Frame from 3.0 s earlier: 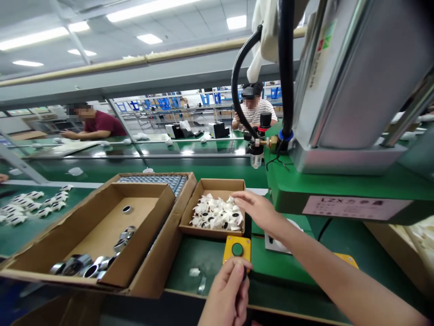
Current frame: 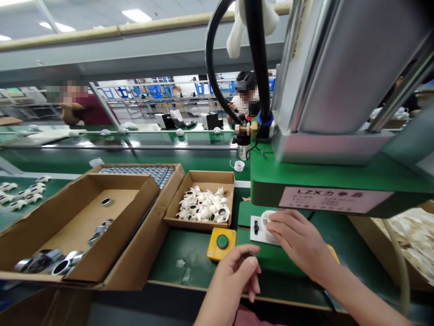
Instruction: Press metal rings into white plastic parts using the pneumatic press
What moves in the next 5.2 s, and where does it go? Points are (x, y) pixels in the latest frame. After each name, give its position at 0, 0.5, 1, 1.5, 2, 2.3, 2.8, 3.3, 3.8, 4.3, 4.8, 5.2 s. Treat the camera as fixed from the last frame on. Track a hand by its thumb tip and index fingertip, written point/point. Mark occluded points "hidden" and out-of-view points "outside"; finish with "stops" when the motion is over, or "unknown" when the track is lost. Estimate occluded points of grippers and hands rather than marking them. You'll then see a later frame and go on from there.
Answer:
white plastic part: (269, 220) (271, 223) (271, 223) (271, 223) (271, 219) (355, 251) hidden hidden hidden hidden hidden hidden
white plastic part: hidden hidden hidden hidden hidden hidden hidden (378, 233) (272, 220) stops
left hand: (256, 257)/(256, 250) (232, 250)/(235, 245) (221, 255)/(223, 245) (224, 208)/(223, 208) (242, 222)/(239, 220) (277, 203)/(278, 211) (280, 200)/(283, 205) (248, 233)/(252, 232) (234, 236)/(236, 237) (238, 238)/(241, 238) (234, 241)/(236, 241) (233, 243)/(235, 242)
right hand: (277, 231)/(268, 227) (302, 258)/(298, 237) (325, 275)/(320, 259) (322, 256)/(319, 235) (271, 221)/(271, 223) (357, 255)/(355, 246) (396, 222)/(395, 212) (364, 242)/(361, 229) (276, 229)/(269, 218) (280, 234)/(272, 220) (281, 231)/(274, 224) (281, 231)/(274, 225)

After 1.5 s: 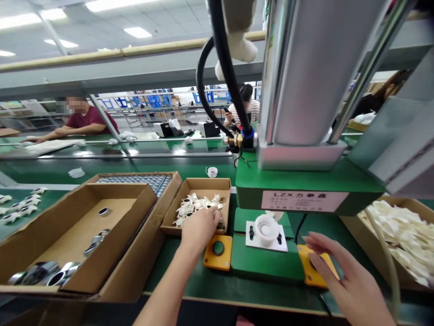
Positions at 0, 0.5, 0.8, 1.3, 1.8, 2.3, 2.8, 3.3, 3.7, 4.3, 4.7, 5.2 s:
white plastic part: (274, 216) (267, 224) (348, 253) hidden hidden hidden hidden hidden hidden hidden hidden hidden
white plastic part: hidden hidden hidden hidden (364, 233) (265, 225) (264, 225) (266, 225) (265, 225) (263, 224) (267, 228) (267, 228)
left hand: (220, 214)/(220, 215) (236, 228)/(234, 226) (269, 208)/(270, 215) (271, 204)/(275, 209) (242, 238)/(247, 237) (229, 242)/(232, 243) (234, 244)/(237, 245) (230, 247)/(232, 248) (229, 249)/(231, 249) (224, 250)/(226, 246) (220, 259)/(220, 247) (218, 255)/(219, 251)
right hand: (315, 259)/(311, 238) (263, 225)/(264, 227) (347, 256)/(344, 247) (386, 223)/(386, 213) (353, 243)/(351, 231) (270, 234)/(263, 223) (275, 238)/(266, 225) (275, 236)/(268, 228) (275, 236)/(268, 230) (272, 234)/(265, 226) (293, 251)/(284, 234) (331, 279)/(318, 264)

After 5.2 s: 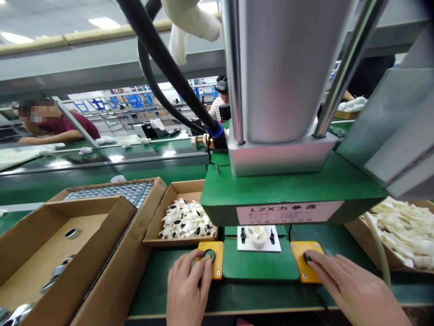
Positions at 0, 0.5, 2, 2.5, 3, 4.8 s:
handful of shiny metal rings: (59, 273) (59, 273) (77, 269) (67, 260) (92, 258) hidden
left hand: (208, 265)/(210, 260) (186, 253)/(188, 245) (75, 283)/(105, 250) (87, 252)/(83, 252) (92, 237)/(108, 224) unknown
right hand: (326, 276)/(311, 261) (291, 245)/(284, 229) (235, 276)/(225, 259) unknown

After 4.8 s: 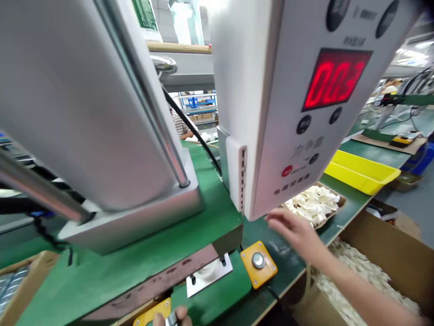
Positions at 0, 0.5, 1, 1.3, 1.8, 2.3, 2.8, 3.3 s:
white plastic part: hidden hidden (248, 253) (206, 279) (211, 270) (208, 277) (208, 277) hidden
right hand: (272, 220)/(267, 214) (281, 187)/(283, 188) (248, 249)/(248, 247) (215, 264)/(210, 261) (217, 259)/(217, 262) (232, 263)/(231, 259) (272, 286)/(261, 272) (259, 282)/(253, 269)

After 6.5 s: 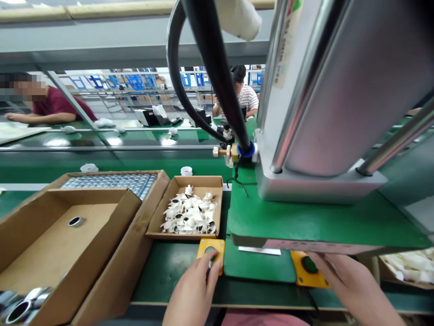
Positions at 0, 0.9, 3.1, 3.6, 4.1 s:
handful of shiny metal rings: (210, 264) hidden (258, 252) (241, 247) (228, 243)
left hand: (219, 262)/(220, 254) (209, 272)/(212, 269) (264, 222)/(262, 230) (265, 202)/(257, 188) (226, 234)/(227, 236)
right hand: (313, 259)/(306, 253) (324, 283)/(302, 267) unknown

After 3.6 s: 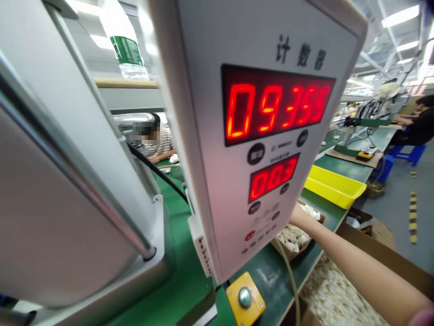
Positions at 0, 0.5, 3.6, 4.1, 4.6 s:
left hand: (185, 267)/(178, 249) outside outside (184, 304)/(183, 291) outside
right hand: (272, 209)/(271, 205) (264, 242)/(259, 231) unknown

